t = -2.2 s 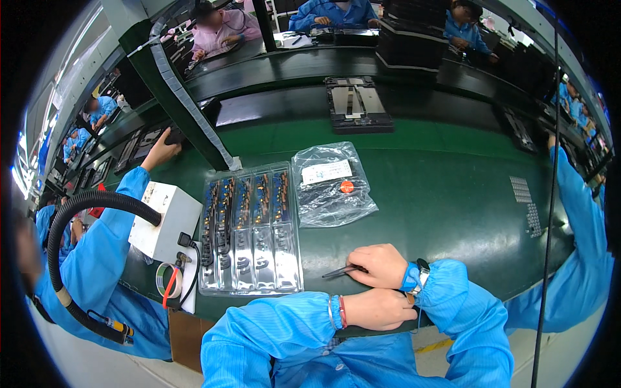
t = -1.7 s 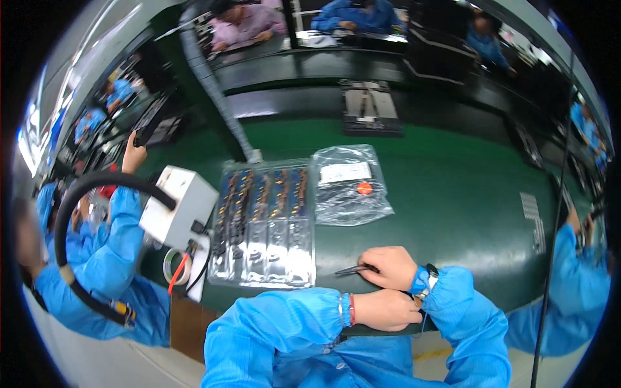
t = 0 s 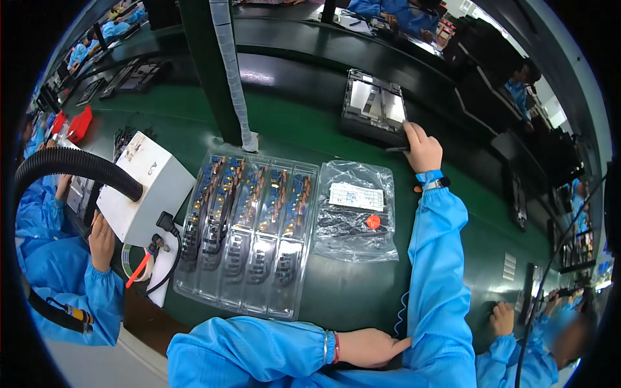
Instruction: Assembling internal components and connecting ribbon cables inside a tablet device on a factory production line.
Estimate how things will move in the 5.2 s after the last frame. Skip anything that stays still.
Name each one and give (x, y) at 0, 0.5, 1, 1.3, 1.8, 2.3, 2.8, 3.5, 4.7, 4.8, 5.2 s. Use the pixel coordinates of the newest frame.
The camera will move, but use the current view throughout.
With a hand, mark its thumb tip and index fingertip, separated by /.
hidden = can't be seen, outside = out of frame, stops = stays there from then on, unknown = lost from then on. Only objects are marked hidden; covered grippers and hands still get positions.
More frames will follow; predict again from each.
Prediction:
black tweezers: (398, 149) (504, 305) (319, 373) (309, 363) (405, 248) (380, 241) (384, 244) (384, 243) (385, 246) (384, 246) (404, 269)
open tablet chassis: (376, 107) (489, 234) (387, 335) (366, 317) (360, 315) stops
left hand: (386, 357)/(413, 336) (382, 359)/(386, 357) (301, 372)/(317, 375) (334, 261)/(344, 252) (350, 263)/(340, 247) (346, 262)/(339, 253) (346, 262)/(343, 249) unknown
right hand: (402, 145)/(401, 123) (502, 262)/(523, 258) (345, 350)/(338, 345) (315, 345)/(313, 337) (372, 246)/(372, 241) (362, 242)/(364, 228) (364, 244)/(365, 232) (364, 244)/(364, 232) (364, 247)/(362, 237) (363, 246)/(362, 236) (377, 263)/(378, 252)

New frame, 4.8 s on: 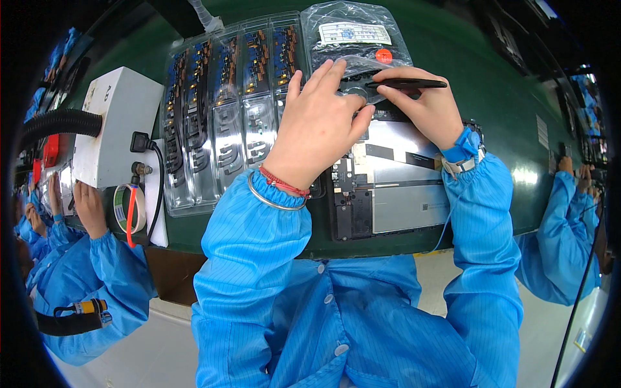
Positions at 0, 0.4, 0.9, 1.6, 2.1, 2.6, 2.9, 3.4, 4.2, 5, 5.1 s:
black tweezers: (408, 83) (443, 99) (393, 326) (250, 336) (129, 290) (197, 257) (315, 202) (502, 117) (461, 119) (463, 121) (467, 122)
small black plastic strip: hidden (391, 86) (306, 300) (219, 342) (126, 305) (178, 267) (261, 211) (447, 106) (420, 119) (413, 116) (415, 117)
right hand: (381, 88)/(376, 77) (407, 97)/(403, 82) (345, 318)/(341, 318) (235, 342)/(220, 340) (131, 303)/(124, 300) (132, 267)/(128, 273) (140, 279)/(136, 282) (470, 113)/(461, 98) (434, 121)/(428, 112) stops

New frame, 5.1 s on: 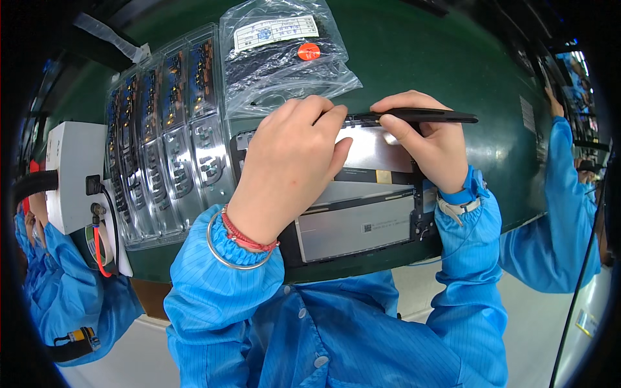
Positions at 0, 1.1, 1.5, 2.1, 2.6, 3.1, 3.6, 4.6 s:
black tweezers: (422, 116) (461, 184) (491, 224) (461, 247) (366, 288) (389, 276) (350, 305) (350, 299)
open tablet chassis: (344, 190) (359, 160) (357, 172) stops
small circuit board with black ribbon cable: hidden hidden hidden (129, 132) (225, 327) (338, 270) (330, 264) (303, 281)
left hand: (339, 139)/(340, 112) (281, 255)/(258, 237) (134, 103)/(135, 96) (119, 110)/(116, 105) (202, 315)/(200, 341) (323, 298)/(323, 300) (301, 291)/(308, 288) (241, 283)/(226, 262)
right hand: (381, 120)/(375, 107) (453, 184)/(453, 181) (479, 212)/(466, 202) (444, 234)/(430, 232) (315, 306)/(283, 282) (332, 275)/(323, 255) (321, 287)/(320, 274) (310, 299)/(296, 289)

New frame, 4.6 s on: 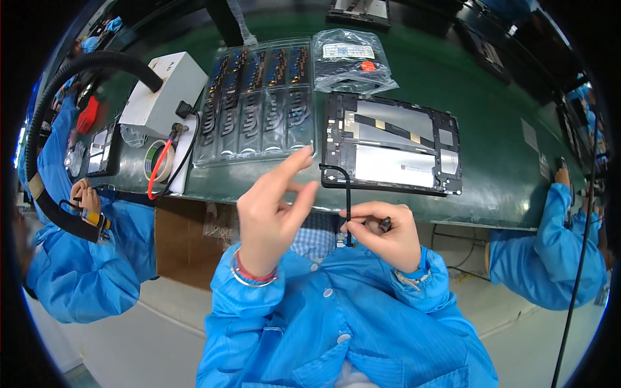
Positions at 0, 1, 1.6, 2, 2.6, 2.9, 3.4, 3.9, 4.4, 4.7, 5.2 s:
black tweezers: (384, 225) (386, 223) (361, 237) (411, 237) (500, 200) (462, 128) (404, 144) (446, 130) (469, 128) (463, 123) (452, 138)
open tablet chassis: (393, 144) (393, 144) (393, 144) (393, 144) (393, 148) (393, 159) (388, 168) (392, 166) (391, 166) (388, 166) (387, 171)
small circuit board with black ribbon cable: (348, 204) (346, 170) (332, 174) (362, 191) (459, 169) (441, 110) (392, 115) (417, 116) (428, 118) (430, 119) (429, 124)
left hand: (304, 183)/(304, 155) (339, 174)/(336, 162) (321, 175)/(318, 163) (265, 130)/(267, 123) (385, 107)/(389, 97) (387, 122)/(383, 107) (391, 123)/(387, 97) (383, 122)/(402, 104) (379, 130)/(399, 104) (378, 135)/(394, 118) (371, 139)/(393, 122)
right hand: (351, 224)/(342, 212) (344, 183)/(351, 168) (331, 190)/(337, 173) (368, 203)/(370, 185) (459, 172)/(463, 163) (450, 112)/(448, 104) (411, 130)/(403, 115) (432, 118)/(428, 103) (454, 124)/(458, 119) (449, 124)/(450, 118) (452, 140)/(450, 120)

